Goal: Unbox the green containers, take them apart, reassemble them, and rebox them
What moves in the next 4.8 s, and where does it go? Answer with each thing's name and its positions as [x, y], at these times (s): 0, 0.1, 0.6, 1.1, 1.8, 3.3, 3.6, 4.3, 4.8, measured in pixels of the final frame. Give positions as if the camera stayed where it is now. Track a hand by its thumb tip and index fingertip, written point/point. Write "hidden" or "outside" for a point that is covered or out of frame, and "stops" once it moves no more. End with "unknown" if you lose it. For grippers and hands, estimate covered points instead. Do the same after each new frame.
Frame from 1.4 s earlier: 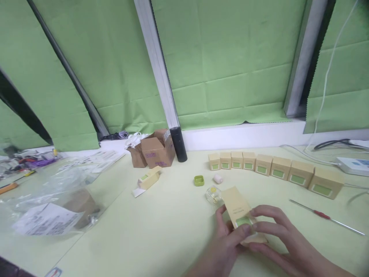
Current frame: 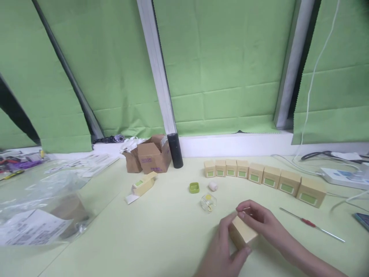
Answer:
tan carton with green label: [242, 233] [241, 232] [196, 164] [198, 169] stops
green container lid: [194, 187] [194, 187] [194, 187] [191, 186] [253, 244] [239, 224] [247, 219] [255, 228] [255, 237]
clear plastic container: [208, 203] [208, 203] [208, 203] [208, 203] [226, 197] [224, 205] stops
small yellow ring pin: [208, 198] [208, 198] [208, 198] [208, 198] [229, 192] [262, 211] [254, 222] [253, 231] [253, 238]
right hand: [239, 212]/[236, 215] [242, 221]/[234, 218] [194, 164]/[193, 157] [186, 185]/[187, 181] [258, 204]/[246, 200] [267, 206]/[266, 211] [257, 223]/[254, 224] [257, 231]/[256, 243] [260, 252]/[250, 212]

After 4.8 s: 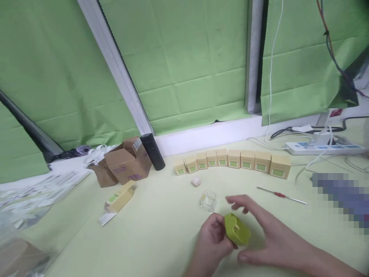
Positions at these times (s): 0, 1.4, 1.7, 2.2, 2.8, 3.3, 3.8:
green container lid: [237, 229] [207, 217] [225, 239] [228, 242] [229, 246] [231, 248] [236, 254]
white rounded insert: [196, 181] [202, 178] [232, 229] [237, 241] [240, 247] [240, 249] [248, 256]
small yellow ring pin: [237, 228] [212, 212] hidden hidden hidden hidden hidden
left hand: [241, 241]/[227, 231] [202, 212]/[211, 210] [222, 231]/[231, 228] [228, 231]/[237, 235] [232, 235]/[238, 238] [231, 236]/[239, 239] [238, 236]/[247, 246]
right hand: [242, 245]/[230, 205] [197, 186]/[196, 176] [235, 243]/[221, 221] [241, 256]/[224, 238] [241, 256]/[226, 238] [240, 261]/[227, 240] [247, 256]/[232, 253]

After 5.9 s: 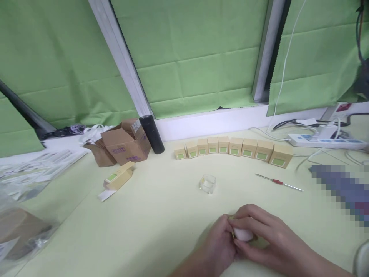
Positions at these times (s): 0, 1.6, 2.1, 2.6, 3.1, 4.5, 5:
tan carton with green label: [119, 177] [119, 177] [119, 177] [119, 177] [118, 178] [212, 204] [210, 200]
green container lid: [234, 229] [247, 221] [220, 181] [210, 192] [209, 198] hidden hidden
clear plastic container: [208, 184] [208, 184] [213, 196] [207, 202] [206, 206] [229, 188] [226, 186]
white rounded insert: [243, 232] [240, 226] [217, 188] hidden hidden hidden hidden
small yellow ring pin: hidden hidden [226, 177] [211, 188] hidden hidden hidden
left hand: [236, 222]/[244, 228] [225, 205]/[224, 200] [222, 208]/[208, 186] [222, 209]/[206, 189] [122, 184]/[110, 171] [231, 234]/[209, 182] [223, 213]/[204, 182]
right hand: [243, 238]/[229, 226] [244, 233]/[237, 210] [214, 187]/[215, 178] [210, 200]/[205, 189] [208, 206]/[202, 191] [217, 174]/[213, 185] [215, 172]/[214, 184]

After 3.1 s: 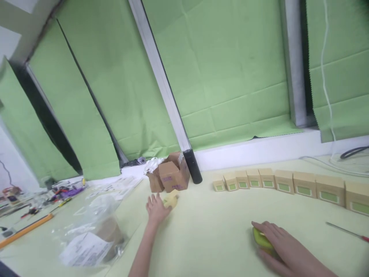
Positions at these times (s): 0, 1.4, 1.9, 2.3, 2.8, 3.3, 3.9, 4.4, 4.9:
tan carton with green label: [170, 201] [268, 248] [265, 244] [256, 241] [253, 236] [253, 236] [260, 235] [266, 240] [269, 246]
clear plastic container: [261, 249] [284, 227] [282, 226] hidden hidden hidden hidden hidden hidden
left hand: [176, 206]/[168, 194] outside/[259, 218] [284, 262]/[253, 219] [261, 239]/[245, 220] [246, 229]/[247, 221] [247, 229]/[247, 221] [264, 249]/[252, 223] [271, 263]/[257, 236] [271, 262]/[249, 228]
right hand: [263, 249]/[252, 229] [267, 209]/[264, 222] [264, 206]/[266, 222] [286, 264]/[256, 216] [272, 264]/[261, 262] [270, 259]/[269, 259] [273, 244]/[265, 224] [266, 228]/[258, 223] [261, 225]/[257, 227]

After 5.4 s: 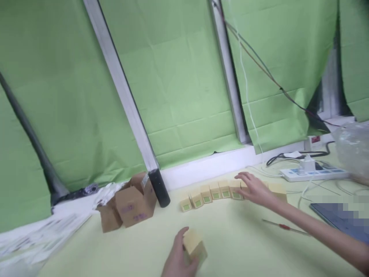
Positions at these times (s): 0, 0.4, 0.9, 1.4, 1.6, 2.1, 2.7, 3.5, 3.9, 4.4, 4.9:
tan carton with green label: [185, 204] [185, 204] [182, 205] [201, 238] [199, 241] [199, 241] [199, 241] [199, 241] [199, 241] [202, 247] [200, 238]
tan carton with green label: [195, 247] [165, 226] [172, 215] [185, 248] [183, 248] [183, 248] [183, 248] [183, 248] [183, 248] [183, 248] hidden
tan carton with green label: [196, 199] [196, 199] [192, 200] [191, 202] [191, 202] [190, 208] [194, 221] [194, 221] [195, 222] [207, 211] [195, 218]
tan carton with green label: [206, 195] [206, 195] [206, 195] [206, 195] [206, 195] [206, 195] [197, 194] [170, 227] [175, 229] [188, 208] [188, 208]
tan carton with green label: [216, 191] [216, 191] [216, 191] [216, 191] [216, 191] [216, 191] [216, 191] [216, 191] [200, 190] [228, 198] [229, 206]
tan carton with green label: [225, 189] [225, 189] [225, 189] [225, 189] [225, 189] [225, 189] [208, 193] [215, 205] [217, 201] stops
tan carton with green label: [235, 190] [235, 190] [235, 190] [235, 190] [235, 190] [217, 201] [202, 209] stops
tan carton with green label: [247, 190] [247, 192] [238, 189] [206, 224] stops
tan carton with green label: [261, 194] [259, 194] [253, 192] [223, 227] [227, 226] stops
tan carton with green label: [278, 195] [278, 195] [266, 193] [250, 215] [243, 224] stops
left hand: [191, 262]/[188, 233] [168, 228]/[162, 208] [187, 207]/[183, 197] [210, 254]/[197, 226] [197, 211]/[187, 199] [192, 209]/[190, 206] [195, 203]/[193, 202] [175, 220]/[176, 215] [191, 225]/[190, 220] [222, 243]/[210, 205] [214, 260]/[197, 214]
right hand: [236, 191]/[235, 182] [247, 190]/[242, 183] [240, 192]/[233, 182] [216, 234]/[207, 214] [207, 203]/[207, 197] [223, 206]/[216, 198] [203, 195]/[201, 191] [222, 210]/[213, 200] [201, 190]/[200, 187] [222, 193]/[221, 190] [219, 206]/[219, 205]

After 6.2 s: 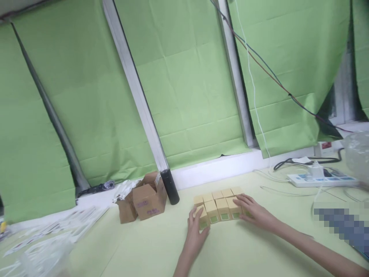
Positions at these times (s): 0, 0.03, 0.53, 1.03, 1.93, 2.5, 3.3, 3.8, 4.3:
tan carton with green label: [202, 218] [203, 219] [225, 249] [226, 246] [231, 253] [215, 237] [214, 238] [219, 237] [210, 225]
tan carton with green label: [234, 207] [234, 208] [240, 243] [237, 208] [234, 207] stops
tan carton with green label: [246, 208] [246, 208] [256, 242] [250, 208] [245, 206] stops
green container lid: hidden hidden hidden hidden hidden [240, 216] [248, 231] [239, 239] hidden
clear plastic container: hidden hidden hidden hidden hidden [236, 223] [221, 273] [210, 276] [210, 276]
left hand: [207, 233]/[203, 211] [207, 232]/[202, 211] [235, 267]/[224, 234] [233, 260]/[224, 239] [225, 265]/[232, 256] [219, 247]/[207, 231] outside/[222, 259] [217, 250]/[210, 223] [207, 225]/[207, 214]
right hand: [241, 217]/[235, 204] [242, 217]/[235, 205] [255, 245]/[243, 237] [245, 210]/[239, 203] [237, 249]/[234, 247] [245, 214]/[243, 222] [247, 218]/[249, 227] [228, 232]/[225, 225] [221, 236]/[219, 216]

